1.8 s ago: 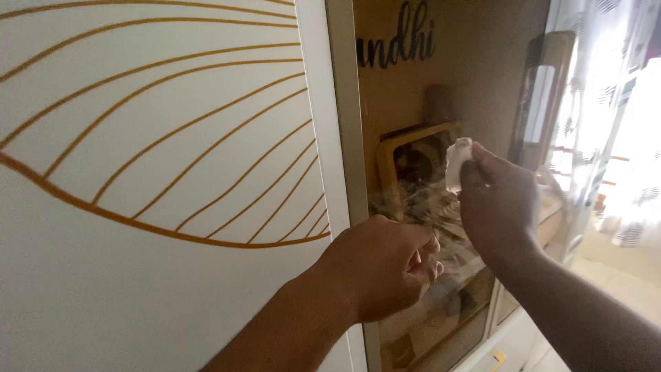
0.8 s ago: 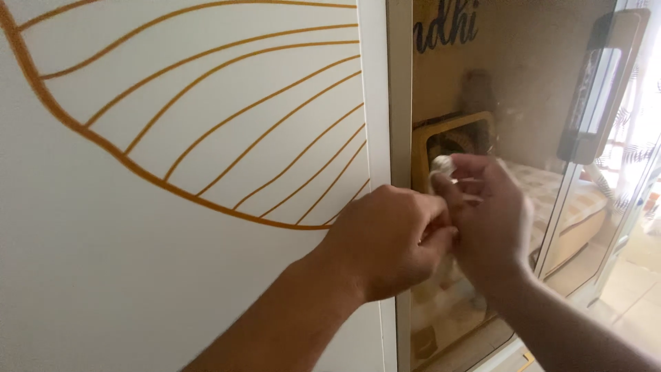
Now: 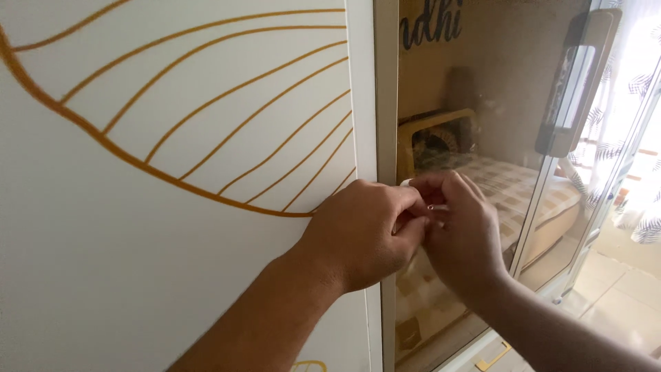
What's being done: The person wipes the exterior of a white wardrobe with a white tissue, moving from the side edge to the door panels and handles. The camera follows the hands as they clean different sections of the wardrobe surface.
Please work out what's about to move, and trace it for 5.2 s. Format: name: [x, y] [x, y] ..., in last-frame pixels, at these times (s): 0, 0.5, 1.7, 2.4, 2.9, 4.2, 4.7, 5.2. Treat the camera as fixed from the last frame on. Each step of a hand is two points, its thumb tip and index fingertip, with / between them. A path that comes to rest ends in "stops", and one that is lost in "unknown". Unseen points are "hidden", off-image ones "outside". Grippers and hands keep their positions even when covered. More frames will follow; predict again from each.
crumpled white tissue: [421, 200] [435, 234] outside outside hidden outside outside outside
left hand: [413, 229]/[416, 225] [418, 238]/[420, 236] outside outside outside outside outside outside
right hand: [420, 221]/[416, 189] [416, 241]/[418, 201] outside outside unknown

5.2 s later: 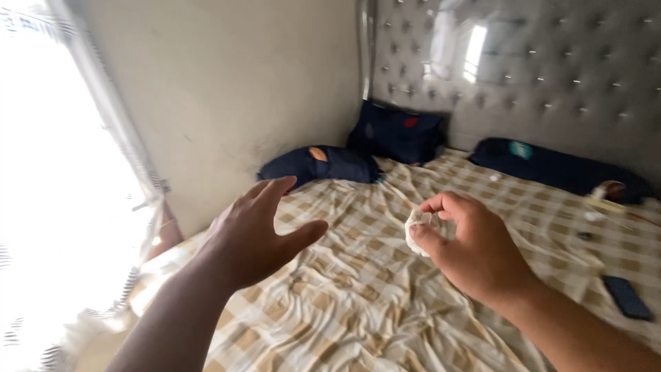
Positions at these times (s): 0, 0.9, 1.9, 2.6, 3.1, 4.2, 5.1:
crumpled white tissue: [417, 230] [312, 203] [219, 198] [93, 235] outside outside outside
left hand: [321, 229]/[290, 183] [250, 201]/[231, 179] [169, 212]/[147, 193] [57, 245]/[7, 239] outside outside outside
right hand: [418, 234]/[422, 219] [309, 202]/[313, 202] [215, 196]/[218, 198] [86, 237]/[88, 240] [17, 298]/outside outside outside

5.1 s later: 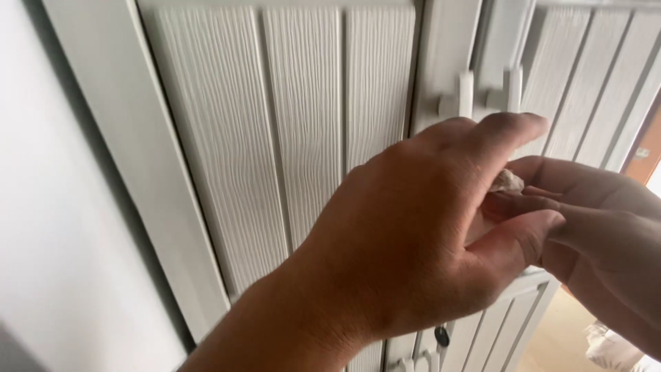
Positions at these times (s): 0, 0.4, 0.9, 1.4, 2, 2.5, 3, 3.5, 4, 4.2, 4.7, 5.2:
crumpled white tissue: [504, 186] [516, 168] [501, 118] outside [220, 15] [233, 132] [127, 156] [349, 138] [176, 155] outside [33, 128] [174, 157]
left hand: [540, 226]/[526, 129] [609, 184]/outside [343, 157]/[344, 3] [245, 204]/outside [235, 262]/[166, 39] [235, 309]/[194, 158] [238, 296]/[122, 167] [216, 306]/[106, 197] [194, 284]/outside [201, 282]/[22, 138] [231, 301]/[34, 160] [264, 311]/[72, 171]
right hand: [505, 194]/[470, 194] [529, 153]/[480, 168] [503, 94]/[479, 51] outside [269, 22]/outside [280, 134]/[249, 123] [186, 153]/[169, 175] [367, 135]/[345, 138] [217, 135]/[178, 145] outside [56, 115]/[93, 153] [187, 149]/[226, 198]

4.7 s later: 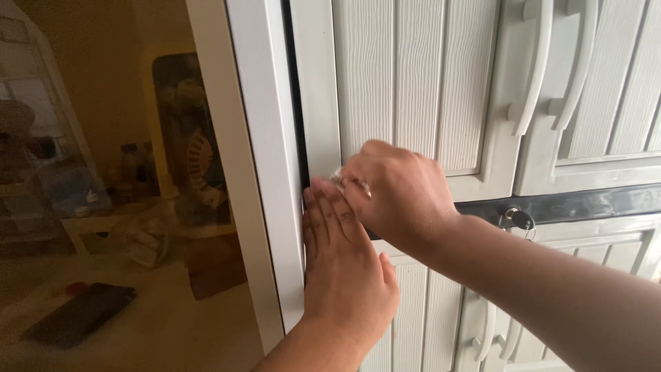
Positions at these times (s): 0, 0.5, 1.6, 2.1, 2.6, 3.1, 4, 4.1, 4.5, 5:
crumpled white tissue: [346, 180] [379, 192] [373, 183] [359, 155] [359, 6] outside [343, 83] [342, 114] [345, 43] outside
left hand: [381, 257]/[335, 189] [392, 267]/[342, 194] [394, 264]/[335, 196] [390, 264]/[333, 196] [395, 261]/[345, 185] [397, 246]/[341, 170] [381, 240]/[329, 168] [377, 240]/[331, 168] [384, 238]/[333, 164] [386, 239]/[333, 163]
right hand: [357, 177]/[357, 188] [384, 189]/[395, 208] [384, 189]/[388, 202] [364, 137]/[378, 145] outside outside [369, 102]/[349, 63] [364, 137]/[351, 91] [365, 56]/[342, 21] outside

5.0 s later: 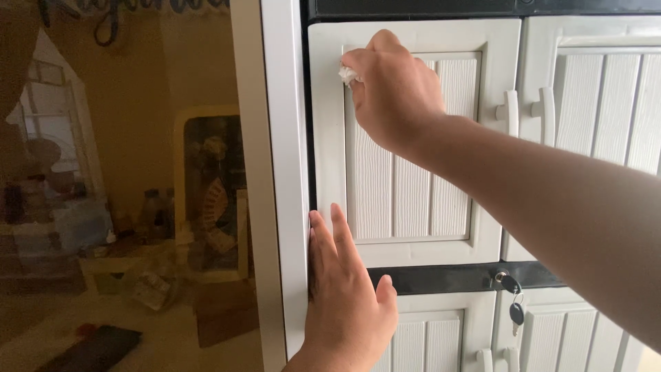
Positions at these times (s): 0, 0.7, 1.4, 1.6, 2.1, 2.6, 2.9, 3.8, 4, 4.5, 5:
crumpled white tissue: [348, 74] [350, 208] [383, 247] [386, 250] [409, 249] [434, 248] [482, 251] [428, 252] [469, 252] [445, 253] [422, 223]
left hand: [383, 284]/[336, 211] [363, 289]/[336, 216] [369, 301]/[362, 214] [373, 297]/[352, 212] [375, 301]/[344, 222] [392, 307]/[354, 234] [411, 312]/[375, 243] [410, 316]/[375, 246] [410, 316]/[380, 246] stops
right hand: [363, 78]/[351, 62] [365, 215]/[357, 194] [384, 288]/[371, 252] [378, 278]/[367, 253] [385, 282]/[366, 262] [460, 269]/[428, 243] [496, 273]/[468, 244] [430, 259]/[427, 252] [472, 258]/[472, 252] [452, 266]/[451, 258] [424, 225]/[415, 208]

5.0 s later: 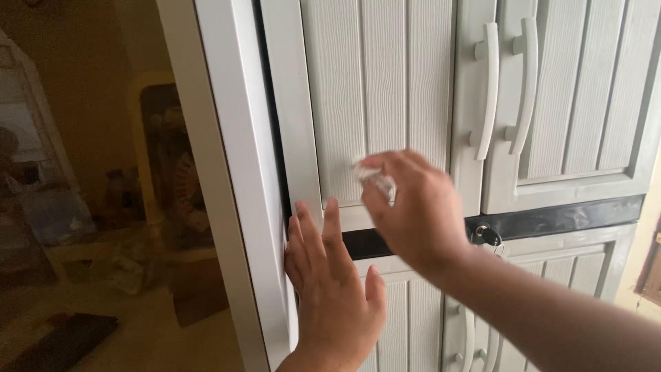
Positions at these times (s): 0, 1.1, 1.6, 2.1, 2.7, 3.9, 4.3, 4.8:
crumpled white tissue: [375, 180] [377, 186] [369, 121] [366, 54] [380, 152] [411, 107] [407, 198] [415, 212]
left hand: [367, 273]/[333, 204] [367, 241]/[336, 177] [368, 212]/[350, 144] [371, 201]/[350, 130] [367, 217]/[348, 149] [363, 222]/[346, 142] [364, 228]/[349, 155] [387, 218]/[375, 171]
right hand: [377, 182]/[368, 163] [377, 193]/[370, 176] [370, 128]/[364, 117] [370, 62]/[363, 48] [381, 157]/[370, 144] [409, 110]/[403, 101] [406, 203]/[401, 196] [431, 218]/[402, 206]

